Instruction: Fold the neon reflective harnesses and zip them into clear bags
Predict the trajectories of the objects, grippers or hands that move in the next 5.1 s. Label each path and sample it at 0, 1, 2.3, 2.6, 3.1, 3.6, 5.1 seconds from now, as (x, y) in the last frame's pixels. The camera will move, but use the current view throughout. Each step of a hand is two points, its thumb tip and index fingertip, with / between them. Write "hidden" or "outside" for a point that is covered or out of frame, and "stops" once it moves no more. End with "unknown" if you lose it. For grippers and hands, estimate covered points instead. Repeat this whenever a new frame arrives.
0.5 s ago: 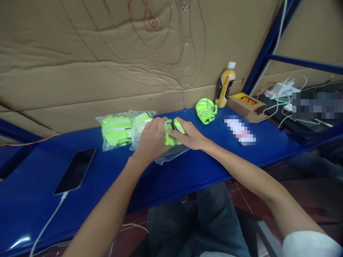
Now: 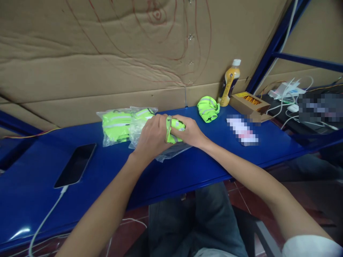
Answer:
folded neon reflective harness: (174, 129) (174, 128) (158, 127) (156, 131) (159, 128) (165, 131) (167, 129)
clear zip bag: (145, 133) (150, 133) (153, 133) (155, 135) (159, 125) (165, 128) (166, 126)
left hand: (176, 135)/(171, 118) (180, 132)/(170, 114) (180, 135)/(163, 113) (173, 124)/(164, 112) (168, 130)/(163, 110) (175, 128)/(169, 113) (152, 107)/(158, 114)
right hand: (168, 128)/(167, 124) (168, 124)/(165, 119) (167, 137)/(157, 127) (164, 140)/(158, 134) (169, 121)/(175, 117) (172, 121)/(173, 117) (181, 105)/(185, 102)

